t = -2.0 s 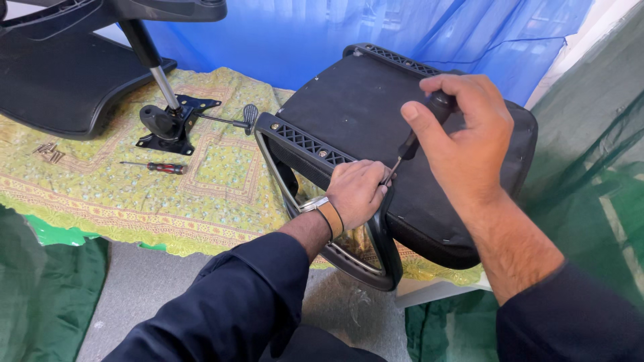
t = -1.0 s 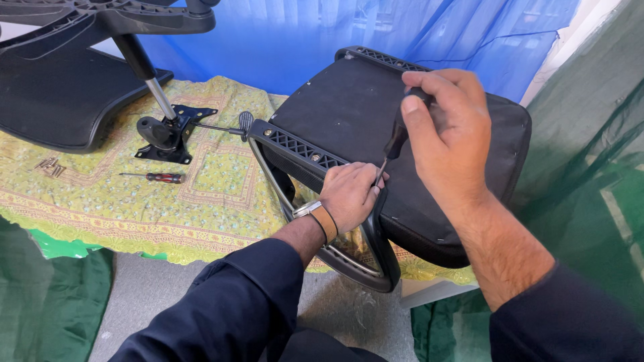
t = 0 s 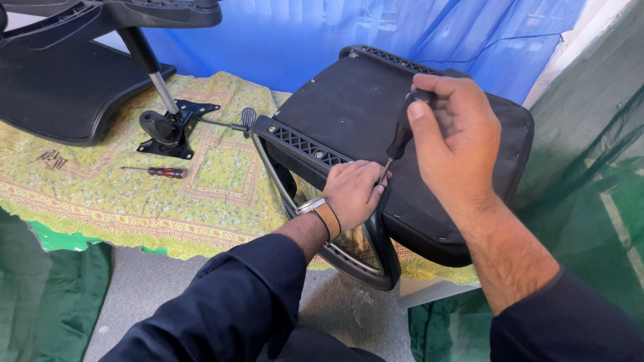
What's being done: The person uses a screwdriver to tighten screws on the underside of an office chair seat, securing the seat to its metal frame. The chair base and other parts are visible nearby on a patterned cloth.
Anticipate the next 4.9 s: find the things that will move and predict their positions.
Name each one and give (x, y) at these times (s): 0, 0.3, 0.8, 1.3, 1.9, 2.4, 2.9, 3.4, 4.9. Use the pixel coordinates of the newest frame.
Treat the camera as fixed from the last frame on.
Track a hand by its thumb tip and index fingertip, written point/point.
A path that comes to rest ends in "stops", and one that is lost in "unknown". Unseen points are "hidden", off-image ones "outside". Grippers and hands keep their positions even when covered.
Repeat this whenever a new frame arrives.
right hand: (415, 105)/(419, 91) (400, 106)/(419, 81) (392, 111)/(404, 77) (399, 104)/(411, 72) (388, 101)/(397, 73) (379, 111)/(393, 74) (399, 105)/(417, 73) (402, 105)/(428, 79) (396, 104)/(418, 68)

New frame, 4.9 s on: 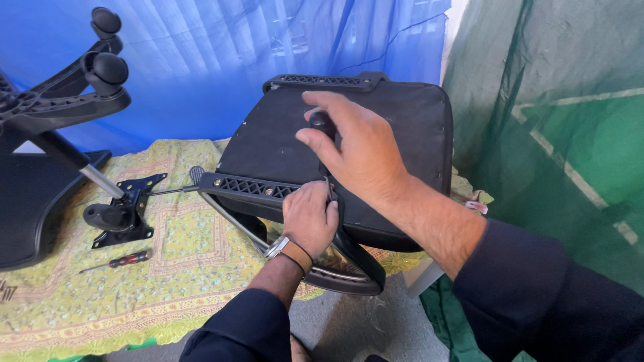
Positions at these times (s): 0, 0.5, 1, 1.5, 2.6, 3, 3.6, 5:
right hand: (303, 133)/(310, 97) (320, 123)/(319, 132) (310, 113)/(319, 107) (290, 135)/(283, 122) (312, 135)/(317, 113) (314, 137)/(310, 108) (298, 133)/(297, 108) (315, 121)/(305, 102)

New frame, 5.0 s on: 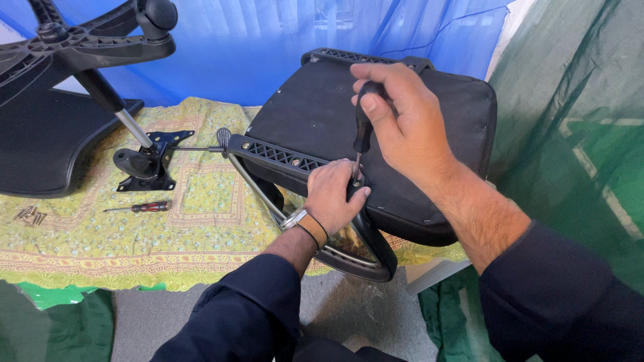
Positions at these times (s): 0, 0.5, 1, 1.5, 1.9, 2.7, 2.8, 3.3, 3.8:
left hand: (365, 192)/(356, 179) (364, 190)/(357, 171) (365, 191)/(357, 172) (365, 193)/(355, 173) (363, 190)/(355, 173) (354, 186)/(366, 165) stops
right hand: (364, 94)/(357, 72) (370, 98)/(364, 59) (360, 97)/(347, 77) (355, 102)/(341, 73) (353, 103)/(356, 69) (351, 103)/(356, 64) (352, 101)/(358, 64) (364, 101)/(371, 68) (357, 97)/(366, 61)

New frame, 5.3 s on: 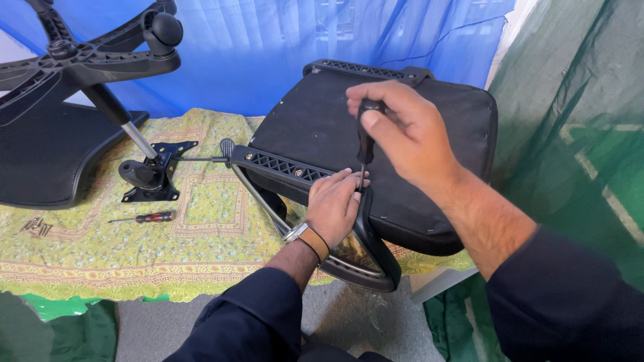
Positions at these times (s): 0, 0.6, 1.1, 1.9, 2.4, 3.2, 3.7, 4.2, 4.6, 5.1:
left hand: (355, 195)/(366, 183) (355, 191)/(359, 185) (357, 192)/(358, 185) (357, 194)/(354, 190) stops
right hand: (365, 118)/(352, 94) (356, 116)/(360, 82) (355, 113)/(362, 77) (345, 124)/(351, 98) (361, 115)/(356, 89) (370, 107)/(364, 85) (357, 111)/(346, 83) (351, 123)/(356, 94) stops

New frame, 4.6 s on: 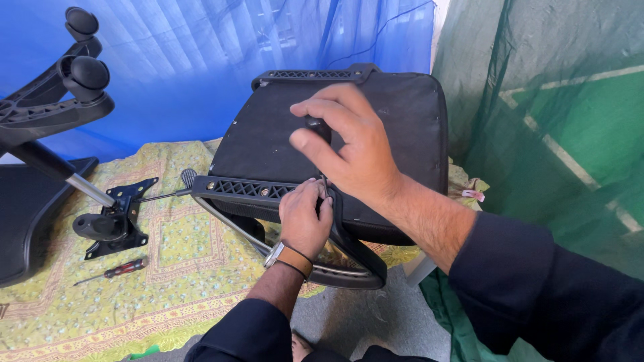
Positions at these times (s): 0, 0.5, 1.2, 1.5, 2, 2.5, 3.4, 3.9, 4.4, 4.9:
left hand: (328, 201)/(322, 196) (328, 203)/(323, 197) (327, 202)/(321, 198) (327, 201)/(320, 197) (327, 202)/(320, 199) (329, 203)/(323, 200) (328, 203)/(322, 199) (329, 205)/(321, 199) (340, 208)/(319, 189) (336, 206)/(320, 198)
right hand: (299, 135)/(299, 110) (301, 138)/(297, 111) (305, 132)/(315, 113) (315, 130)/(304, 113) (310, 126)/(301, 103) (303, 135)/(309, 114) (320, 129)/(316, 112) (310, 129)/(298, 116) (316, 121)/(308, 103) (315, 126)/(304, 97)

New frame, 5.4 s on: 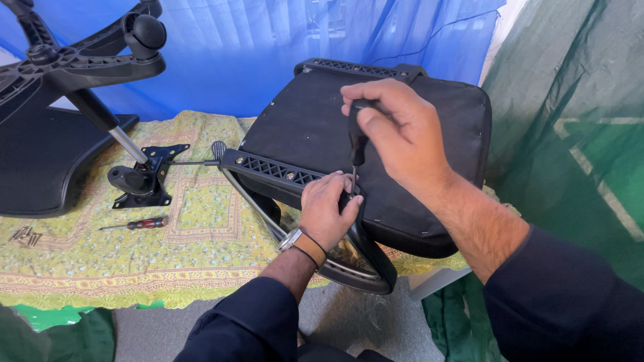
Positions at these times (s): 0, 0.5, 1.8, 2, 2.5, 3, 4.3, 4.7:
right hand: (363, 117)/(352, 97) (365, 107)/(361, 89) (349, 110)/(351, 95) (368, 113)/(357, 94) (361, 112)/(353, 88) (362, 106)/(358, 95) (369, 114)/(349, 95) (354, 117)/(342, 88)

